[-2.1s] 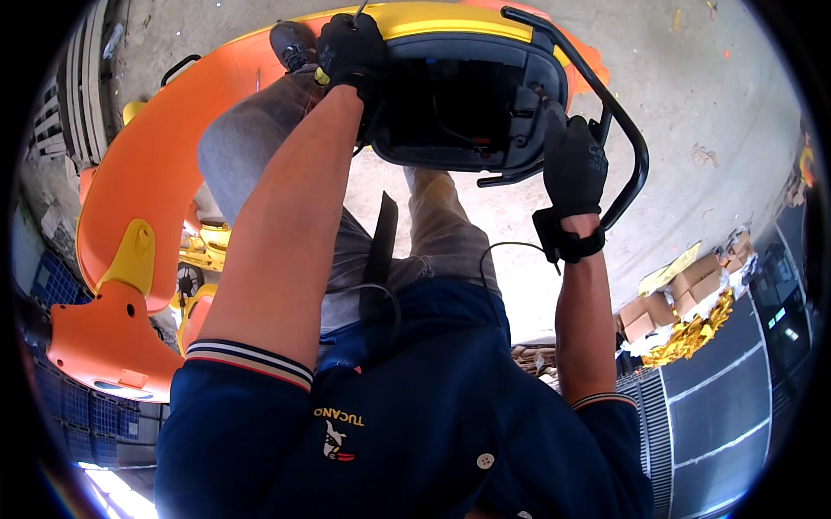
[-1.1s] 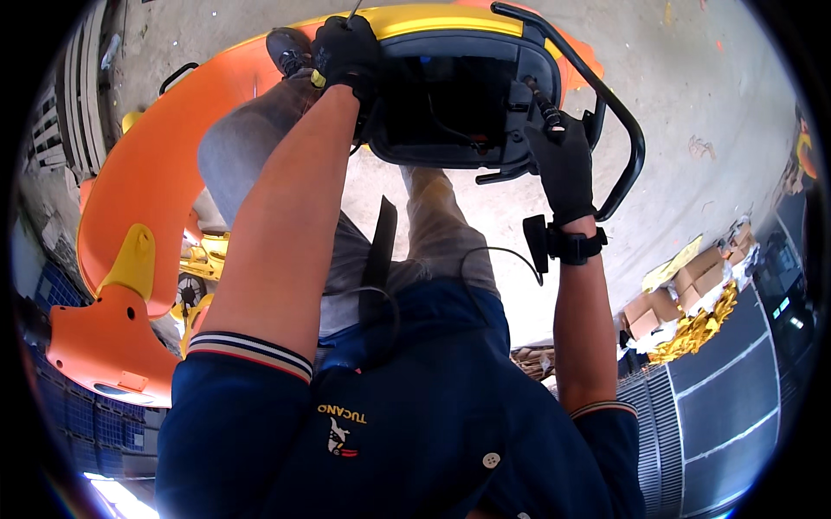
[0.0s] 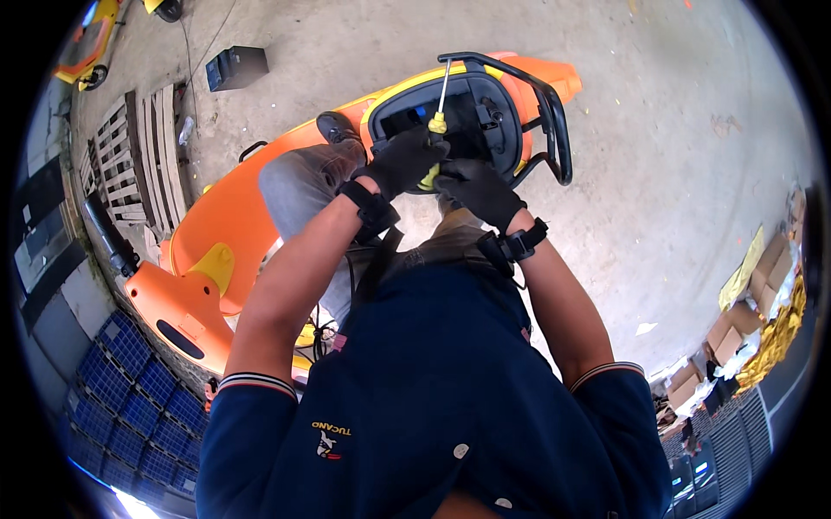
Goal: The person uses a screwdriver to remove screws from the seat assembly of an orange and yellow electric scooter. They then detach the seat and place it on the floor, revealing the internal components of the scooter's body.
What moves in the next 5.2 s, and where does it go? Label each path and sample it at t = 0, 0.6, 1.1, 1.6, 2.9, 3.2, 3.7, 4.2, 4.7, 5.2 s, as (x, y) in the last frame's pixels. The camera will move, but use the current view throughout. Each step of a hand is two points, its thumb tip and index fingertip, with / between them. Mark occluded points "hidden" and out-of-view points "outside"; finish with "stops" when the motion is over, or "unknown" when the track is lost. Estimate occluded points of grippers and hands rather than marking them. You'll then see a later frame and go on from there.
yellow-handled screwdriver: (438, 125) (430, 102) (431, 92) (433, 83) (437, 90) (435, 131) (505, 169) (483, 166) (475, 178) (430, 80)
left hand: (441, 148)/(436, 139) (411, 109)/(413, 94) (412, 92)/(421, 82) (415, 82)/(426, 71) (413, 93)/(416, 76) (427, 149)/(421, 133) (514, 186)/(520, 183) (485, 196)/(482, 189) (467, 202)/(471, 189) (405, 93)/(410, 91)
right hand: (444, 177)/(447, 172) (490, 122)/(495, 105) (491, 122)/(493, 106) (492, 123)/(495, 107) (492, 119)/(494, 105) (493, 116)/(492, 100) (494, 114)/(495, 101) (483, 107)/(502, 106) stops

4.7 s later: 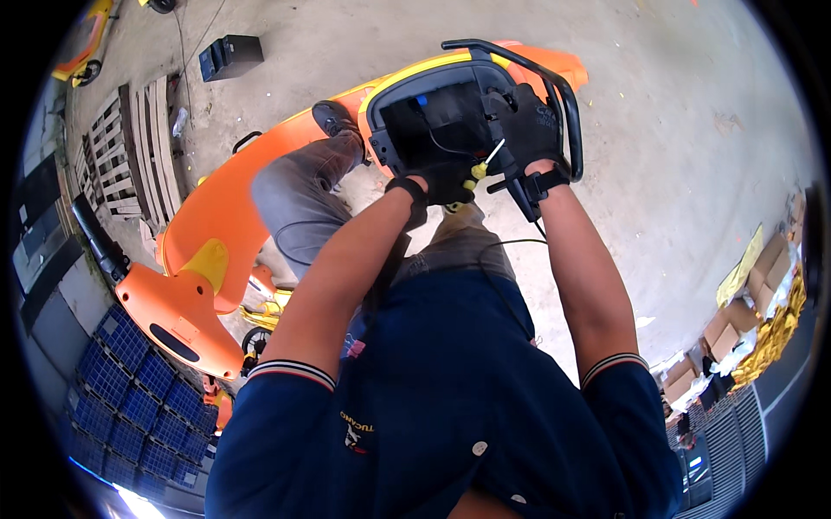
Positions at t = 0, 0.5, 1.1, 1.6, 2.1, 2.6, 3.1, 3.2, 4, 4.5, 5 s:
yellow-handled screwdriver: (479, 170) (435, 68) (455, 58) (466, 43) (481, 35) (480, 33) (484, 32) (488, 32) (497, 33) (485, 39) (428, 76)
left hand: (470, 195)/(475, 181) (408, 80)/(413, 78) (423, 37)/(427, 36) (456, 6)/(456, 12) outside outside outside outside outside outside (398, 48)/(391, 56)

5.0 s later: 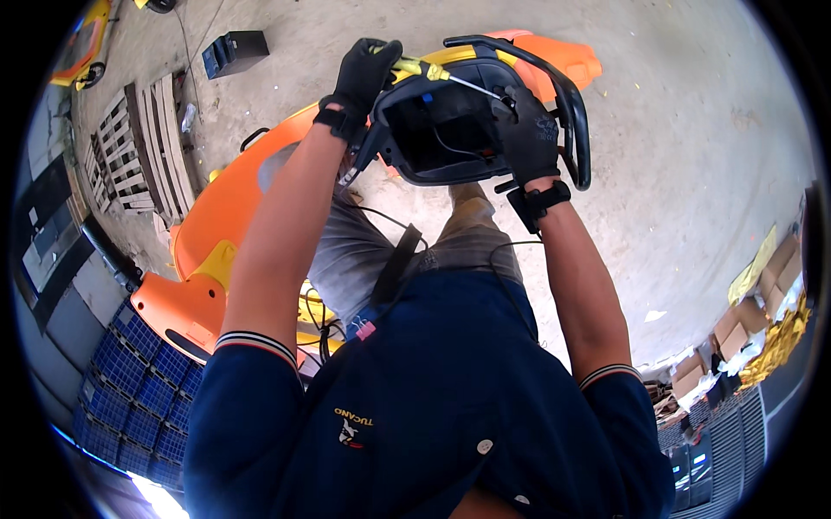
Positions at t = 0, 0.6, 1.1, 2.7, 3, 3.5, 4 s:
yellow-handled screwdriver: (435, 73) (485, 159) (488, 162) (357, 95) (360, 93) stops
left hand: (402, 45)/(395, 52) (469, 173)/(476, 169) (492, 192)/(496, 182) (362, 90)/(362, 103) (364, 90)/(365, 104) stops
right hand: (501, 105)/(508, 90) (515, 109)/(516, 96) (505, 103)/(516, 98) (525, 102)/(544, 116) (515, 103)/(532, 108) (517, 103)/(534, 100) (523, 102)/(537, 100)

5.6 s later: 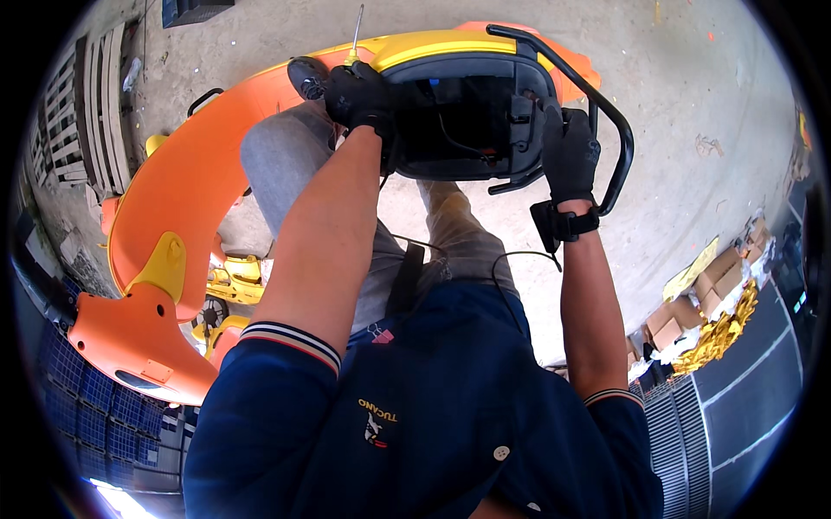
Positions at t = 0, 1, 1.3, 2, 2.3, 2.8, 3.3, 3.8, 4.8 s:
small metal socket wrench: hidden (561, 117) (560, 116) (558, 113) hidden hidden hidden (519, 117) (519, 91)
right hand: (547, 116)/(558, 114) (545, 114)/(556, 113) (546, 109)/(559, 97) (542, 109)/(553, 107) (540, 107)/(553, 100) (543, 108)/(553, 101) (544, 108)/(551, 105) (533, 128)/(536, 119) (529, 88)/(517, 106)

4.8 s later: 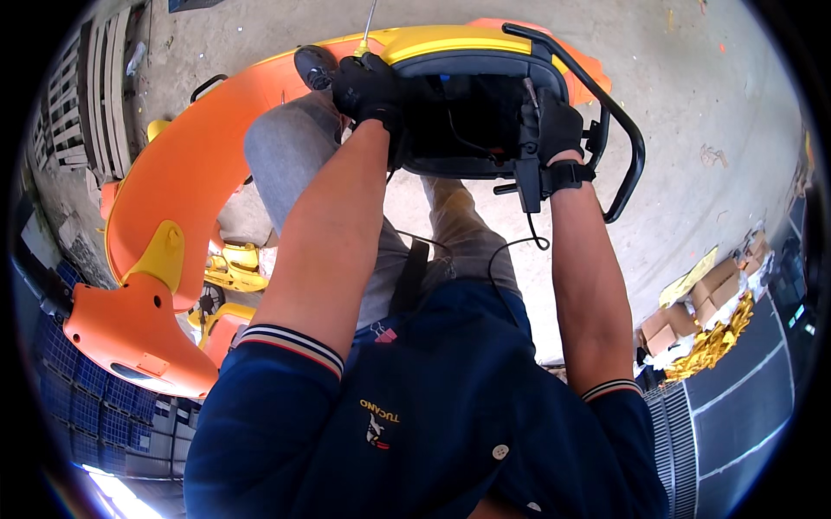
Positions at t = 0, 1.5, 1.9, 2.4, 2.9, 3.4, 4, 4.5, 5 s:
yellow-handled screwdriver: (362, 51) (362, 52) (363, 51) (347, 56) (395, 95) (395, 88) (391, 96) stops
black plastic seat bucket: (474, 114) (474, 114) (474, 114) (474, 114) (478, 113) (479, 113) (485, 127) (500, 148) (499, 138)
small metal socket wrench: (530, 91) (503, 126) (572, 139) (560, 136) (557, 129) (558, 127) hidden hidden (569, 144)
blue connector with black cable: (444, 79) (444, 79) (444, 79) (444, 79) (444, 79) (444, 79) (444, 79) (444, 79) (554, 133)
left hand: (370, 55)/(363, 69) (369, 52)/(363, 67) (372, 55)/(365, 69) (363, 53)/(353, 60) (415, 104)/(387, 106) (413, 103)/(386, 104) (415, 119)/(386, 114) (412, 133)/(392, 127) (416, 131)/(392, 127)
right hand: (541, 89)/(527, 106) (515, 116)/(511, 121) (560, 144)/(563, 153) (552, 138)/(565, 131) (548, 128)/(561, 132) (550, 122)/(556, 131) (553, 151)/(559, 158) (569, 186)/(590, 167) (551, 144)/(570, 122)

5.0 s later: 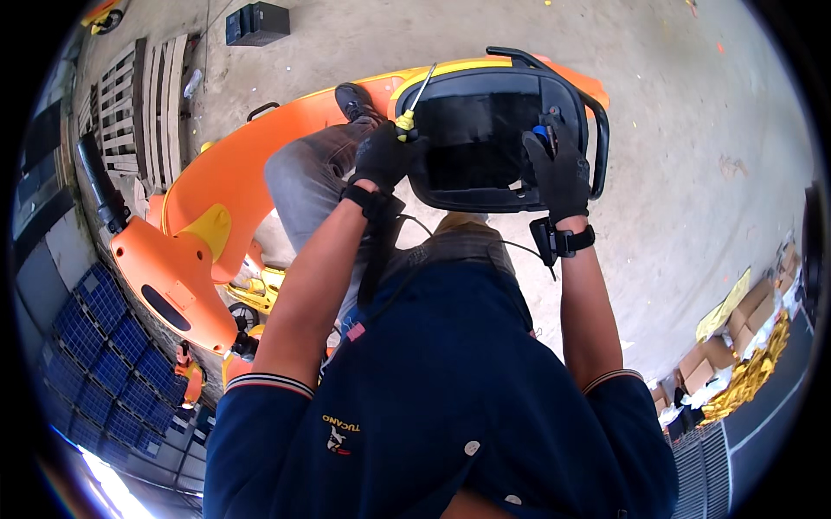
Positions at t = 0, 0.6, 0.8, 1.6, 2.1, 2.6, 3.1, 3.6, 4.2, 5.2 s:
yellow-handled screwdriver: (405, 121) (407, 118) (406, 118) (409, 117) (410, 119) (403, 117) (396, 112) (394, 112) (394, 115) (388, 113)
black plastic seat bucket: (491, 139) (493, 135) (494, 135) (495, 135) (497, 137) (492, 134) (487, 128) (486, 128) (484, 127) (479, 124)
small metal socket wrench: (551, 136) (522, 157) (514, 167) (510, 162) (512, 168) (568, 228) hidden hidden hidden hidden
blue connector with black cable: (540, 132) (515, 164) (512, 176) (516, 179) (517, 192) (558, 202) stops
left hand: (427, 143)/(409, 143) (428, 140)/(404, 141) (427, 140)/(405, 142) (427, 136)/(405, 145) (431, 140)/(410, 146) (422, 139)/(405, 144) (417, 132)/(398, 142) stops
right hand: (533, 138)/(550, 119) (517, 167)/(517, 149) (518, 175)/(515, 162) (523, 169)/(519, 163) (518, 175)/(510, 161) (557, 223)/(556, 242) (513, 195)/(503, 189) (515, 201)/(513, 200) (500, 201)/(500, 192) (511, 196)/(505, 196)

